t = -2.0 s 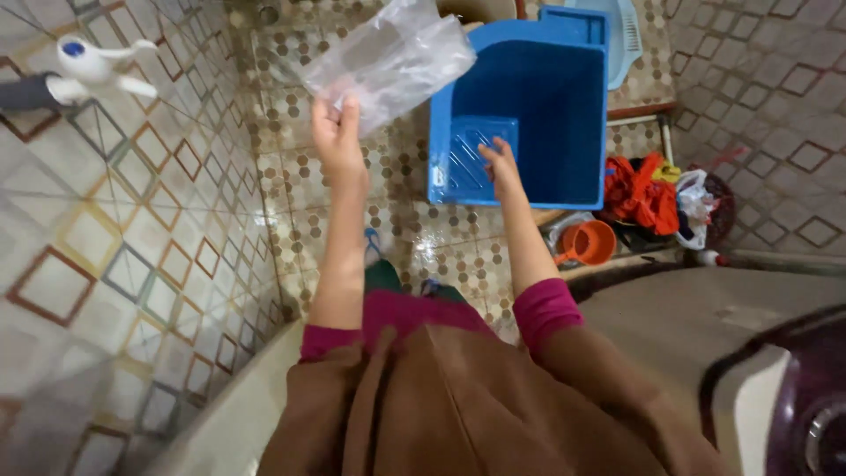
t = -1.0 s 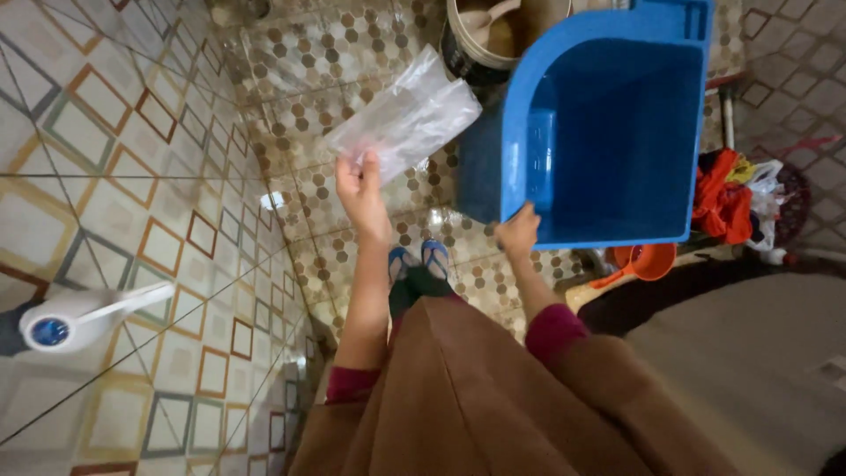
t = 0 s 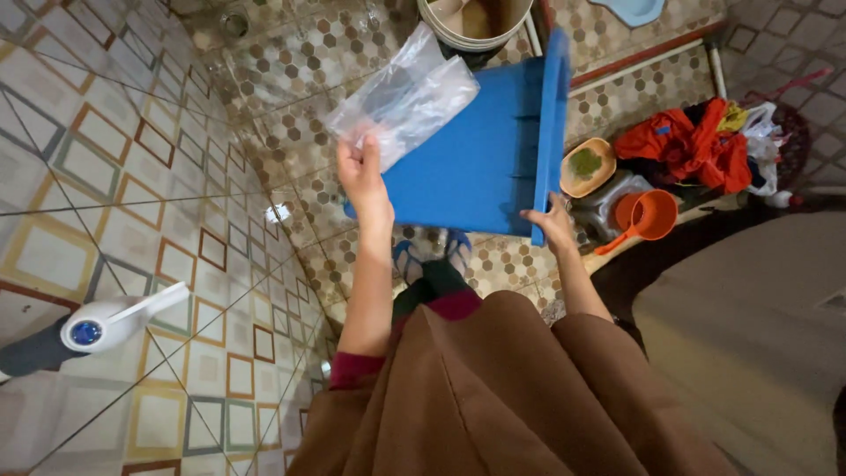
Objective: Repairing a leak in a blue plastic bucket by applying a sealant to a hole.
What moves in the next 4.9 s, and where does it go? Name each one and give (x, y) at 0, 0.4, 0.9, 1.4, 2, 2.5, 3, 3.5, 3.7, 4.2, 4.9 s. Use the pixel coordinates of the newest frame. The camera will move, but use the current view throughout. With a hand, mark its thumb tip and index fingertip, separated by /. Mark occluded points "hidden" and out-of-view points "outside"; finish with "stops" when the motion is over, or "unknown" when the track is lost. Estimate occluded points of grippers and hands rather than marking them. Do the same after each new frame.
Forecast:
blue plastic tub: (476, 152) (479, 153) (501, 152) (501, 163) stops
clear plastic bag: (404, 98) (416, 110) (473, 118) (485, 123) (459, 196) (435, 222) (423, 236) (427, 236) (434, 238) (400, 248) (400, 254)
left hand: (370, 139)/(361, 123) (383, 145)/(374, 132) (442, 151)/(432, 138) (466, 162)/(450, 151) (457, 235)/(441, 213) (370, 274)/(332, 258) (384, 270)/(370, 250) (392, 284)/(375, 263) (398, 305)/(377, 282) (366, 294)/(352, 271) (373, 291)/(370, 274)
right hand: (525, 211)/(548, 189) (545, 210)/(552, 183) (578, 198)/(579, 182) (583, 151)/(609, 124) (481, 251)/(481, 204) (480, 231)/(474, 204) (468, 244)/(463, 234) (469, 235)/(461, 224) (472, 235)/(464, 226) (436, 244)/(429, 234) (432, 243)/(425, 236)

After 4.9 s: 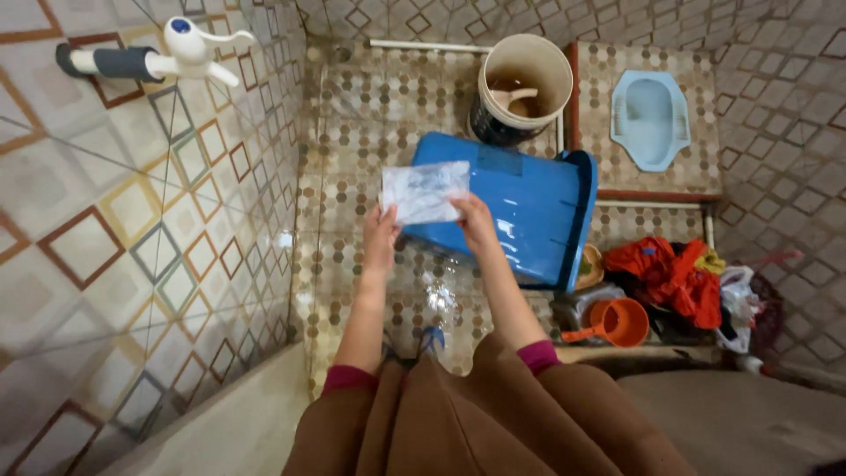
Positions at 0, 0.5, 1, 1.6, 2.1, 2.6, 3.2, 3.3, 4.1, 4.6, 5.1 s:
left hand: (391, 204)/(393, 196) (396, 198)/(396, 200) (396, 201)/(397, 199) (404, 200)/(383, 192) (432, 199)/(424, 186) (431, 196)/(424, 191) (434, 196)/(424, 181) (435, 196)/(432, 187) (430, 200)/(427, 194) (440, 198)/(430, 194) (437, 193)/(434, 190)
right hand: (453, 199)/(449, 192) (442, 195)/(440, 189) (435, 193)/(432, 188) (440, 194)/(437, 186) (437, 195)/(438, 187) (436, 199)/(433, 188) (436, 199)/(431, 193) (434, 199)/(430, 194) (445, 200)/(451, 191) (448, 198)/(448, 190) (440, 192)/(440, 180)

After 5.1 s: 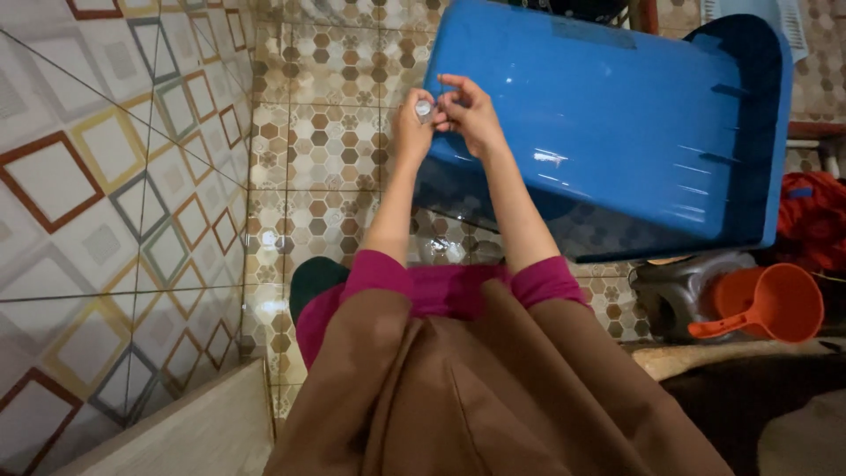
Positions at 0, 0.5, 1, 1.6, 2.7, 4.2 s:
thin rubber band: hidden hidden hidden (449, 108) (437, 125) (435, 134)
right hand: (443, 101)/(441, 78) (453, 110)/(454, 69) (431, 115)/(437, 102) (483, 128)/(468, 121) (460, 131)/(450, 120) (449, 161)/(440, 144)

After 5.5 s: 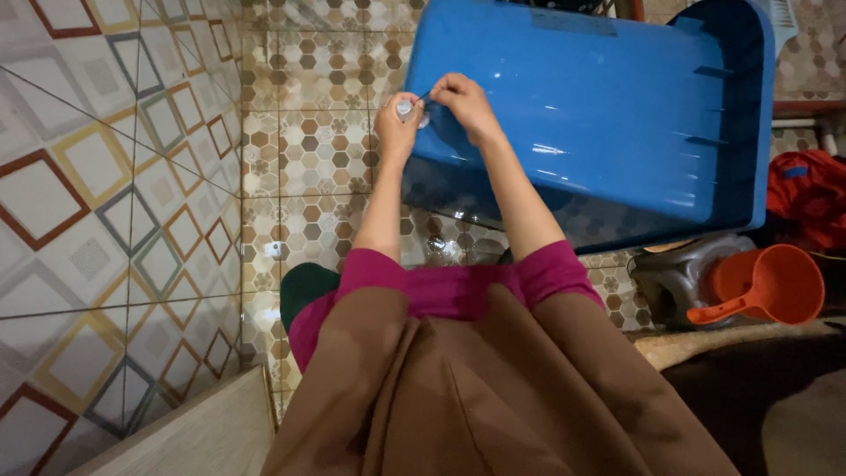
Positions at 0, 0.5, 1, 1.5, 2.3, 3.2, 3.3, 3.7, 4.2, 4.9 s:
thin rubber band: (422, 100) (422, 102) hidden hidden (427, 123) hidden hidden hidden hidden hidden
left hand: (422, 101)/(415, 101) (421, 104)/(410, 100) (411, 122)/(402, 94) (409, 116)/(403, 96) (424, 113)/(412, 111) (416, 115)/(405, 98) stops
right hand: (434, 94)/(435, 94) (432, 93)/(430, 69) (407, 123)/(398, 103) (405, 125)/(397, 108) (438, 144)/(444, 146) (429, 113)/(420, 94) (419, 116)/(415, 92) (402, 121)/(400, 100) (398, 127)/(400, 103) (410, 140)/(408, 130)

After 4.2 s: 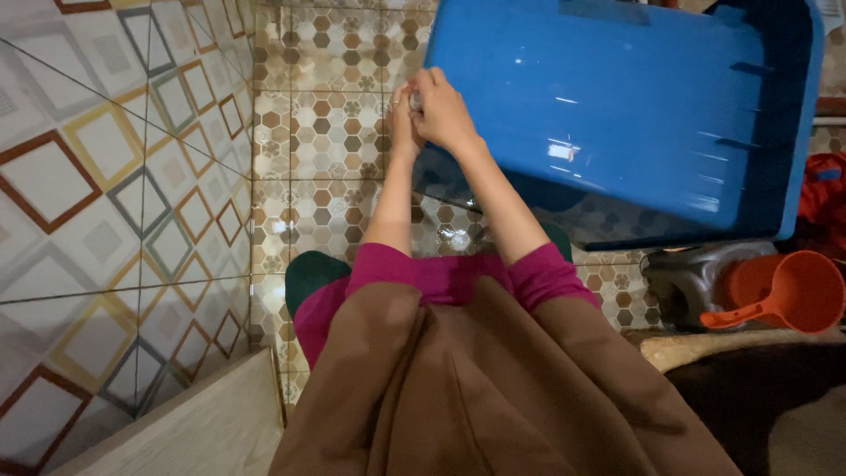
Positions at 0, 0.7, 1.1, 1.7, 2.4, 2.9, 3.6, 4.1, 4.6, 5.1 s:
left hand: (423, 100)/(417, 81) (426, 101)/(424, 91) (416, 110)/(412, 99) (418, 104)/(401, 90) (423, 95)/(406, 85) (421, 99)/(407, 76) stops
right hand: (412, 113)/(415, 88) (424, 127)/(423, 116) (415, 147)/(415, 140) (417, 149)/(420, 142) (449, 97)/(438, 99) (419, 100)/(408, 66) (411, 112)/(391, 92) (404, 108)/(392, 98) (406, 110)/(396, 98) (431, 127)/(425, 116)

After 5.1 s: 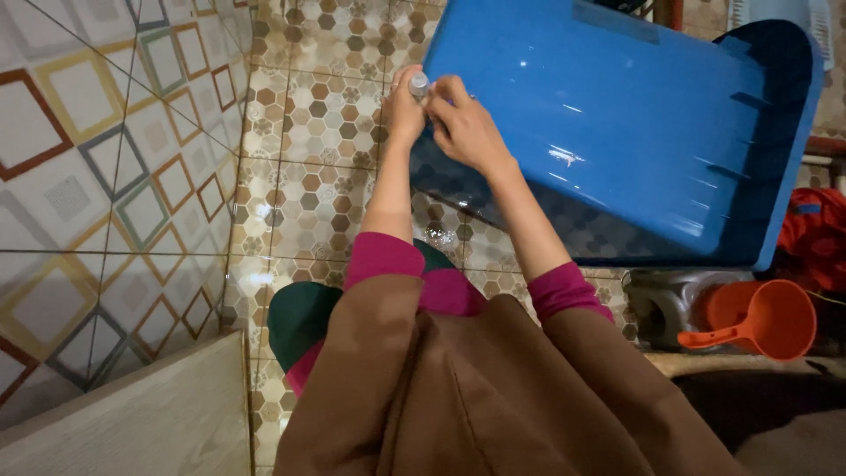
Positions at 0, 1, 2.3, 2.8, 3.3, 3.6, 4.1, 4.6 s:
left hand: (435, 83)/(421, 68) (436, 83)/(418, 68) (426, 97)/(416, 72) (429, 81)/(412, 63) (413, 74)/(404, 74) (411, 68)/(403, 68) (399, 76)/(399, 75) (401, 74)/(398, 71)
right hand: (438, 120)/(433, 109) (428, 119)/(431, 115) (427, 94)/(417, 74) (432, 103)/(418, 75) (430, 104)/(411, 76) (427, 95)/(412, 73) (425, 94)/(414, 73) (427, 85)/(411, 69)

